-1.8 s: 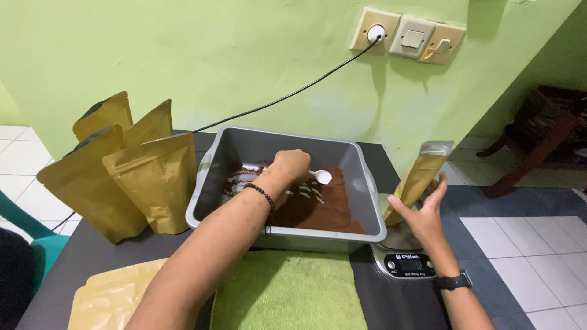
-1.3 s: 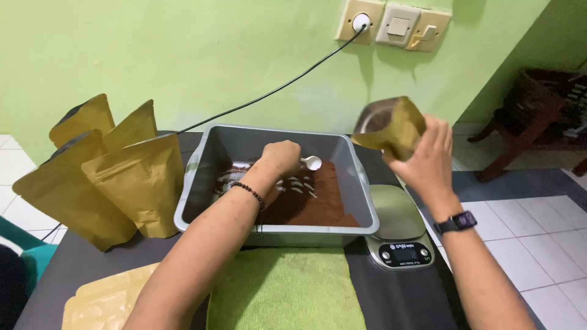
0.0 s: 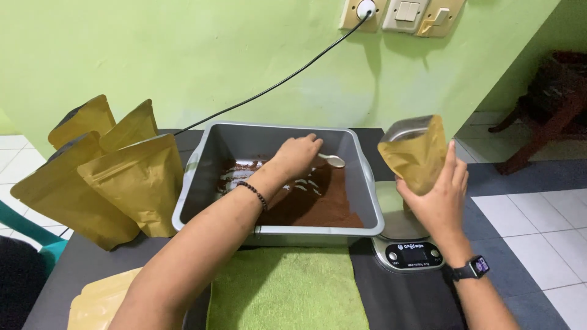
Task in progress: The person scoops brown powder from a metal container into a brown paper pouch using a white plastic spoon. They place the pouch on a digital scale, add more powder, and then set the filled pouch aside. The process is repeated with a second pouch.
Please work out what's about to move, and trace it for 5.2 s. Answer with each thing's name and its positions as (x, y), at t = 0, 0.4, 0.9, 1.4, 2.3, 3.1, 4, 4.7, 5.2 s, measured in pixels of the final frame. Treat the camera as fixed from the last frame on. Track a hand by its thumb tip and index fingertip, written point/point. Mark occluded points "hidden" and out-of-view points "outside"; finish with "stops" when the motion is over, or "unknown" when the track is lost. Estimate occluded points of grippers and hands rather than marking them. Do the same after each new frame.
white plastic spoon: (331, 159) (329, 177) (328, 169) (313, 169) (298, 163) (365, 116) (336, 184) (336, 213) (336, 160)
open brown paper pouch: (415, 159) (436, 172) (434, 178) (419, 181) (386, 173) (399, 172) (422, 174) stops
left hand: (309, 164)/(316, 146) (301, 170)/(306, 174) (304, 165)/(307, 167) (302, 164)/(304, 167) (281, 147)/(279, 153) (316, 119)/(335, 114) (320, 175)/(318, 171) (324, 194)/(321, 194) (320, 158)/(314, 158)
right hand: (401, 186)/(455, 142) (409, 186)/(469, 156) (406, 191)/(470, 161) (400, 194)/(466, 166) (397, 204)/(396, 154) (386, 198)/(405, 147) (399, 193)/(440, 160) (402, 193)/(437, 163) (400, 194)/(436, 165)

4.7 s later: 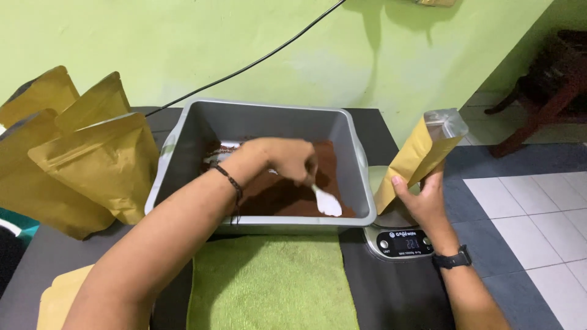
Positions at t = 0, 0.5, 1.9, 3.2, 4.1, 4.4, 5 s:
white plastic spoon: (324, 199) (325, 142) (320, 137) (320, 152) (320, 167) (318, 180) (320, 168)
open brown paper pouch: (418, 158) (420, 156) (437, 156) (436, 157) (432, 155) stops
left hand: (312, 178)/(309, 179) (309, 140)/(302, 139) (306, 149)/(306, 135) (301, 149)/(304, 146) (296, 152)/(308, 158) (297, 157)/(315, 166) (293, 156)/(314, 163)
right hand: (395, 178)/(433, 146) (393, 179)/(432, 147) (407, 173)/(461, 153) (404, 171)/(463, 149) (401, 171)/(459, 149) stops

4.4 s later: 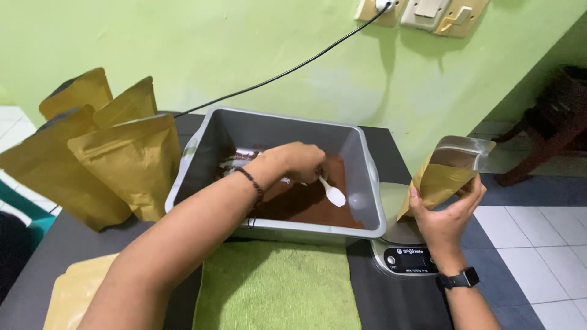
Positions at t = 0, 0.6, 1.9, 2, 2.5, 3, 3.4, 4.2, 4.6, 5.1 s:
white plastic spoon: (331, 192) (334, 180) (333, 158) (331, 164) (308, 155) (320, 175) (317, 164) (352, 128) (258, 140) (297, 164)
open brown paper pouch: (445, 175) (443, 177) (442, 178) (443, 177) (443, 178) (445, 176) (406, 170) (381, 169) (415, 179) (474, 197)
left hand: (313, 168)/(329, 178) (309, 167)/(327, 175) (309, 157)/(308, 162) (312, 156)/(310, 161) (297, 147)/(296, 151) (310, 167)/(323, 177) (300, 149)/(308, 153) (335, 126)/(343, 128) (243, 152)/(241, 148) (274, 168)/(284, 168)
right hand: (413, 188)/(472, 170) (411, 191)/(472, 173) (411, 193)/(471, 174) (412, 193)/(472, 174) (412, 194)/(472, 175) (418, 199)/(474, 166) (407, 203)/(423, 152) (382, 196)/(386, 140) (396, 202)/(433, 154) (446, 223)/(483, 192)

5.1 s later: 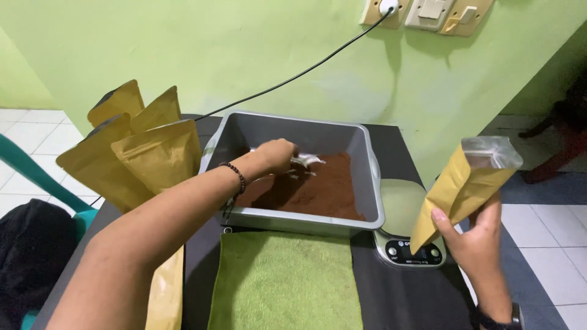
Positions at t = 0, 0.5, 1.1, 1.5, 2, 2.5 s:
white plastic spoon: (305, 160) (318, 184) (298, 132) (343, 130) (275, 171) (312, 191)
open brown paper pouch: (462, 189) (440, 188) (379, 171) (372, 162) (425, 163) (418, 171)
left hand: (284, 164)/(293, 163) (305, 177)/(319, 187) (275, 124)/(284, 125) (319, 134)/(341, 129) (261, 166)/(267, 166) (302, 182)/(312, 190)
right hand: (436, 212)/(472, 184) (420, 216)/(462, 167) (379, 198)/(385, 145) (367, 193)/(379, 135) (403, 185)/(448, 147) (405, 193)/(442, 150)

